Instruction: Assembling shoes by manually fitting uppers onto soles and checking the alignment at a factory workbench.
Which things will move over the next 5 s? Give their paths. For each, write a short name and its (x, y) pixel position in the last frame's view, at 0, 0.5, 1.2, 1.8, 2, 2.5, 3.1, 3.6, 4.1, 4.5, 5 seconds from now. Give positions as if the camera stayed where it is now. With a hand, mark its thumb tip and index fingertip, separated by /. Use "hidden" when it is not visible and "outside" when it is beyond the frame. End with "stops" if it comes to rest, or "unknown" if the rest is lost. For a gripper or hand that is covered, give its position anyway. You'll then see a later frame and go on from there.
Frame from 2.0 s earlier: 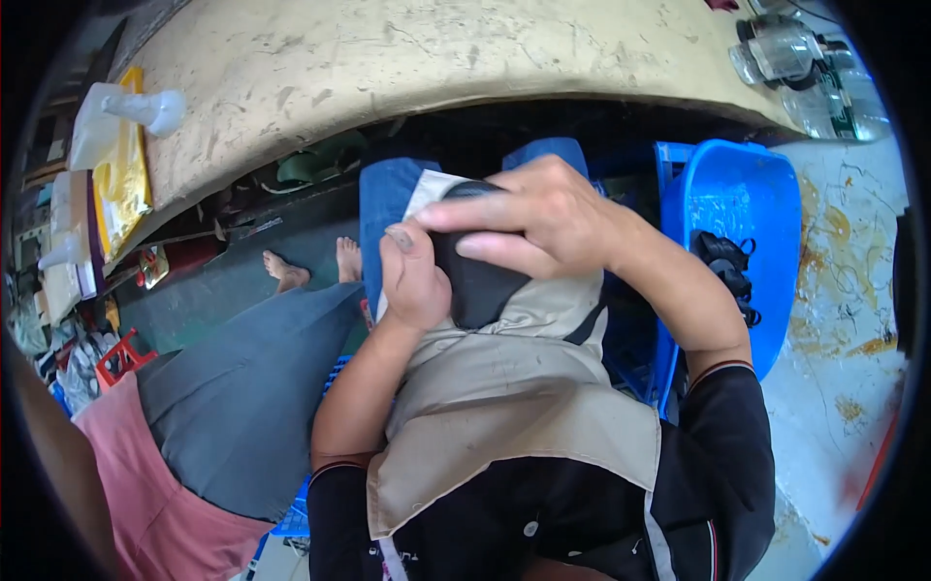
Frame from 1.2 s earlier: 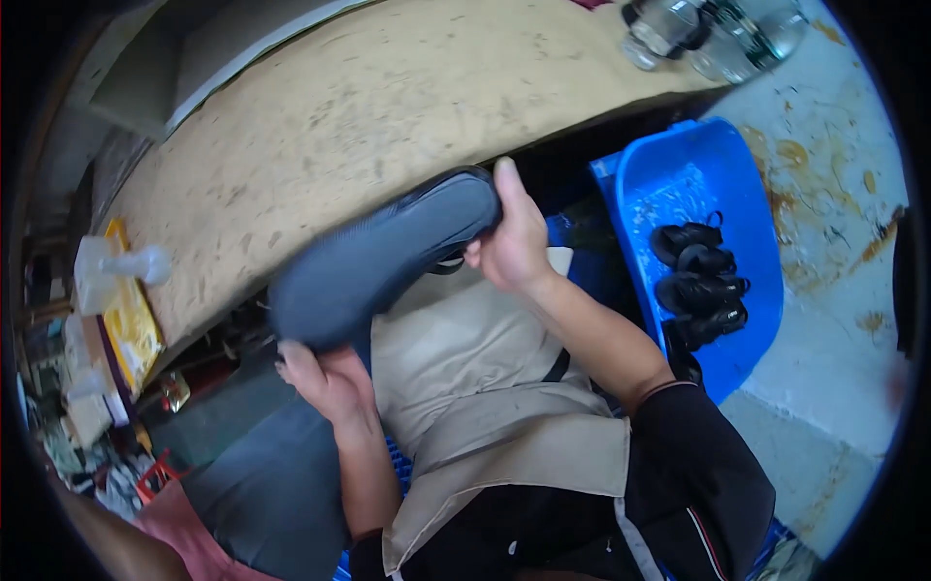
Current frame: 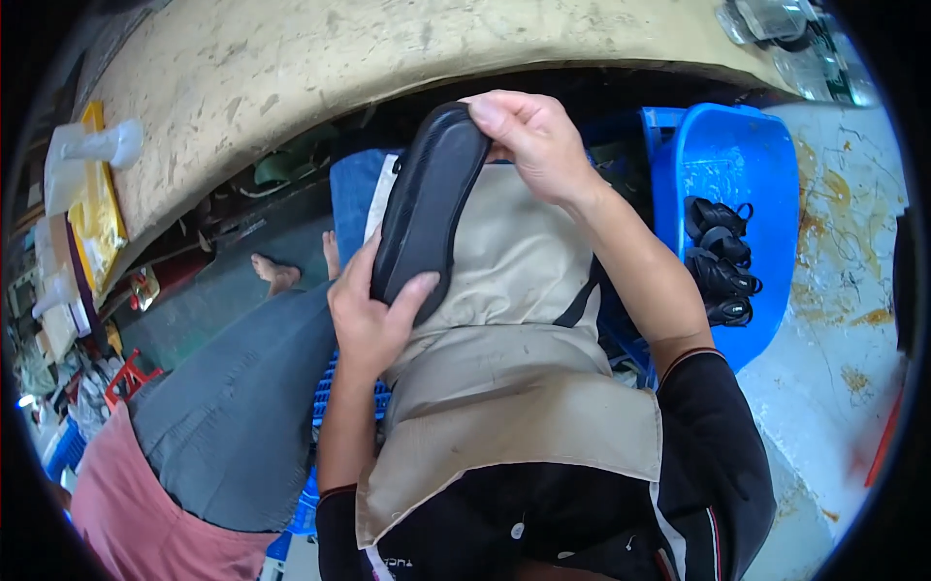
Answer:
black strappy sandal: (429, 211) (419, 196) (357, 299) (403, 313) (388, 341) (317, 471) hidden hidden hidden hidden hidden
black strappy sandal upper: (701, 330) (701, 330) (701, 330) (701, 330) (701, 330) (701, 330) (701, 330) (695, 332) (793, 256) (419, 305) (321, 285)
left hand: (424, 267)/(389, 217) (412, 252)/(389, 214) (356, 310)/(416, 271) (384, 298)/(465, 292) (372, 318)/(448, 315) (342, 481)/(348, 473) (318, 308)/(318, 294) (402, 188)/(407, 177) (775, 468)/(812, 442) (399, 300)/(343, 260) (313, 284)/(266, 215)
right hand: (468, 127)/(452, 121) (437, 184)/(452, 125) (457, 322)/(448, 167) (433, 265)/(411, 208) (434, 263)/(413, 250) (415, 259)/(400, 249) (565, 213)/(556, 205) (687, 346)/(698, 329) (779, 309)/(751, 232) unknown

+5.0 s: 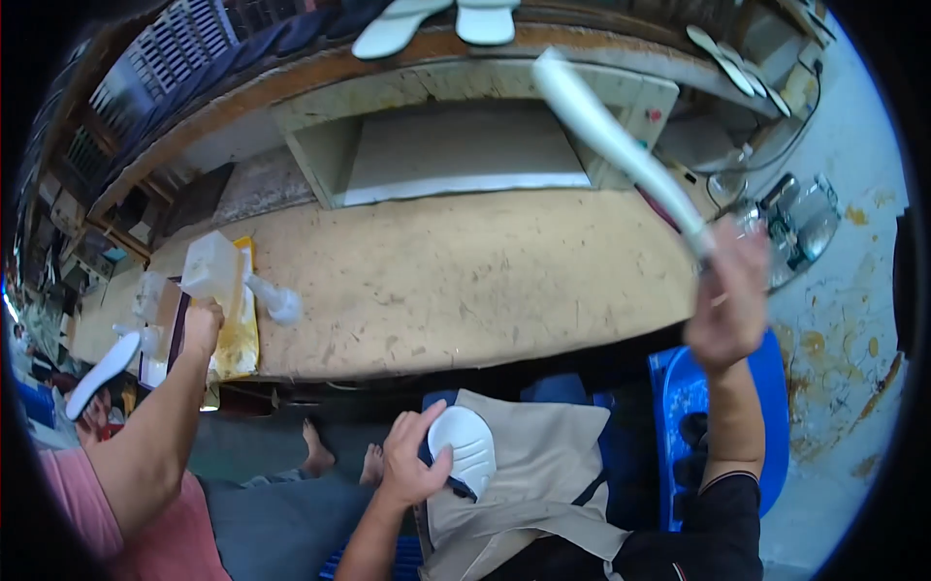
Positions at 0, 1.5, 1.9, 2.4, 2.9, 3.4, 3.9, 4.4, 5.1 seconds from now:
black strappy sandal upper: (460, 450) (495, 425) (485, 430) (482, 433) (502, 425) (521, 447) (518, 413) (476, 443) (473, 437)
black and white sole: (623, 151) (556, 435) (534, 443) (526, 442) (519, 453) (511, 476) (563, 420) (511, 456) (506, 457)
left hand: (452, 450)/(443, 413) (453, 411)/(471, 398) (462, 422)/(483, 411) (465, 422)/(486, 412) (464, 438)/(482, 425) (487, 477)/(502, 451) (463, 453)/(472, 425) (453, 424)/(469, 420) (461, 424)/(474, 431)
right hand: (694, 262)/(697, 233) (583, 432)/(561, 424) (552, 443)/(551, 447) (544, 440)/(549, 446) (538, 455)/(547, 455) (528, 481)/(542, 476) (576, 421)/(549, 393) (518, 460)/(510, 422) (517, 465)/(511, 420)

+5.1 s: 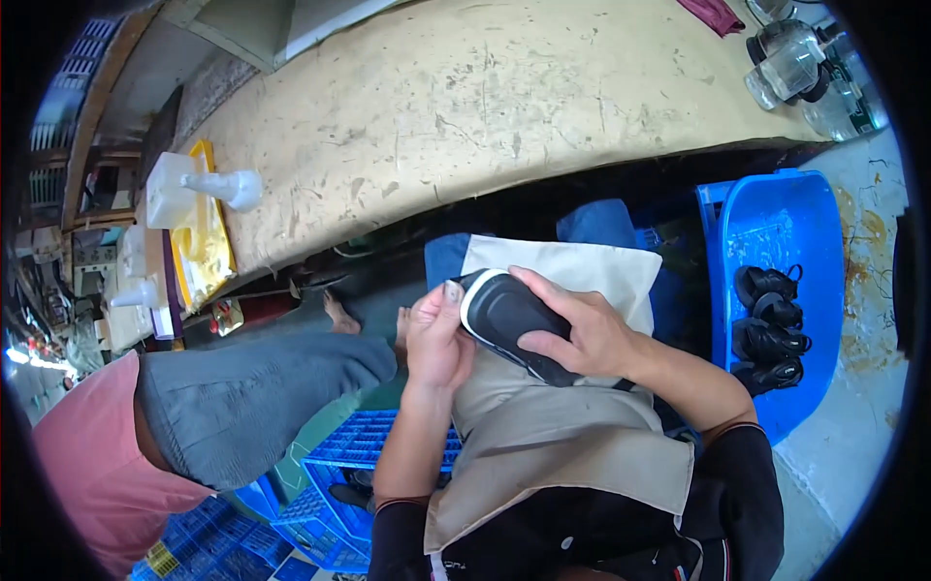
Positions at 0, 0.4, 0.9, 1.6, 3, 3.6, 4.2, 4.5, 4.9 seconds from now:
black strappy sandal upper: (468, 298) (493, 288) (524, 311) (538, 209) (539, 302) (482, 265) (529, 291) (534, 288) (545, 288)
black and white sole: (518, 325) (525, 281) (553, 293) (548, 204) (515, 300) (436, 230) (504, 222) hidden hidden
left hand: (450, 280)/(469, 289) (470, 233)/(499, 240) (520, 284)/(538, 281) (535, 241)/(498, 190) (511, 265)/(514, 250) (453, 246)/(478, 226) (495, 253)/(487, 225) (486, 248)/(483, 234) (497, 221)/(520, 228)
right hand: (533, 339)/(520, 270) (528, 298)/(528, 217) (547, 307)/(554, 229) (550, 270)/(579, 194) (544, 332)/(545, 331) (547, 295)/(541, 286) (536, 244)/(529, 221) (548, 230)/(543, 225) (548, 206)/(549, 229)

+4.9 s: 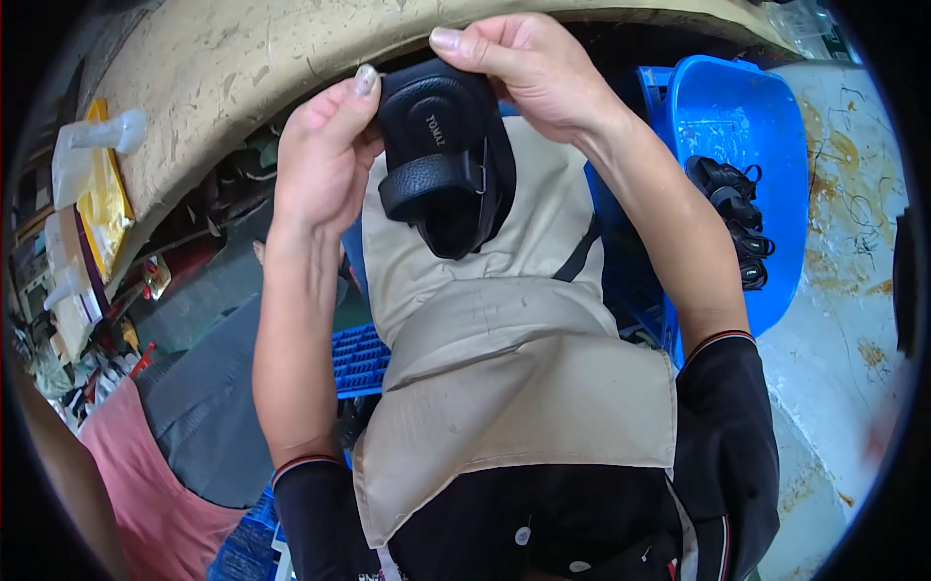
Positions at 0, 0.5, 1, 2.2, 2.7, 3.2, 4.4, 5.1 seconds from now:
black strappy sandal upper: (444, 157) (445, 165) (441, 169) (492, 175) (519, 179) (530, 187) (544, 182) (422, 211)
black and white sole: hidden hidden hidden hidden (493, 170) (511, 176) hidden hidden
left hand: (365, 75)/(400, 82) (370, 70)/(396, 80) (376, 80)/(391, 86) (470, 72)/(459, 126) (464, 155)/(479, 179) (487, 186)/(493, 183) (504, 190)/(507, 166) (375, 109)/(381, 139)
right hand: (438, 50)/(443, 82) (406, 42)/(447, 81) (400, 56)/(438, 111) (490, 131)/(486, 125) (536, 134)/(532, 127) (564, 136)/(547, 136) (536, 159)/(531, 154) (401, 189)/(428, 170)

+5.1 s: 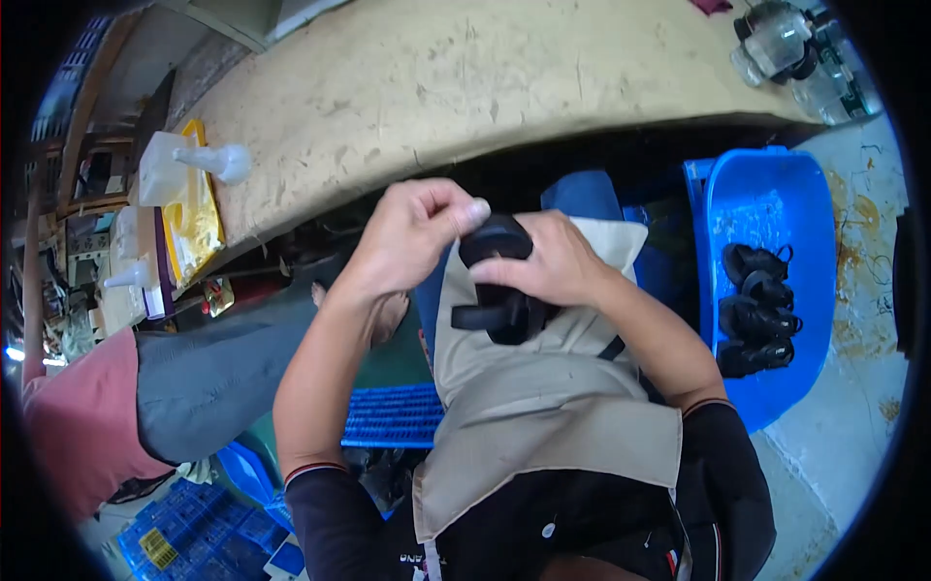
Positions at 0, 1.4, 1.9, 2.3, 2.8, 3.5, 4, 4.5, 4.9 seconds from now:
black strappy sandal upper: (502, 288) (489, 264) (488, 272) (479, 276) (475, 283) (453, 313) (444, 323) (472, 313) (518, 273)
black and white sole: hidden (464, 175) hidden hidden hidden (445, 287) (435, 299) (464, 286) hidden
left hand: (476, 210)/(477, 231) (444, 209)/(441, 186) (431, 202)/(449, 208) (422, 205)/(441, 205) (401, 226)/(427, 230) (342, 286)/(395, 252) (324, 311)/(382, 279) (362, 279)/(432, 269) (478, 244)/(468, 224)
right hand: (489, 270)/(507, 258) (474, 197)/(459, 148) (465, 187)/(478, 208) (449, 192)/(476, 212) (422, 194)/(469, 222) (422, 252)/(460, 272) (461, 283)/(484, 303) (465, 281)/(481, 291) (498, 245)/(496, 243)

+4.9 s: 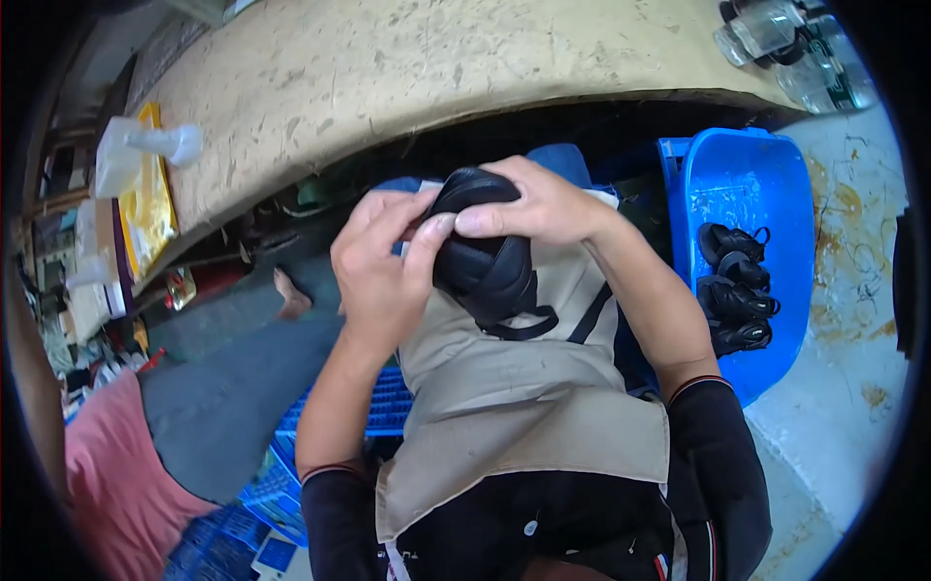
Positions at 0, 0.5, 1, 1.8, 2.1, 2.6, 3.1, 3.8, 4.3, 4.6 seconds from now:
black strappy sandal upper: (484, 254) (463, 267) (474, 257) (502, 246) (508, 245) (531, 247) (522, 253) (525, 257) (535, 244) (520, 245)
left hand: (437, 221)/(425, 198) (419, 206)/(424, 222) (436, 173)/(451, 192) (454, 194)/(469, 202) (462, 202)/(479, 203) (478, 259)/(487, 253) (478, 259)/(482, 253) (488, 239)/(482, 271) (499, 247)/(505, 260) (474, 226)/(485, 241)
right hand: (460, 222)/(458, 220) (448, 232)/(446, 238) (452, 204)/(451, 218) (495, 170)/(482, 188) (505, 167)/(489, 186) (552, 167)/(525, 184) (550, 167)/(521, 185) (566, 174)/(532, 190) (538, 176)/(519, 190) (522, 188)/(506, 196)

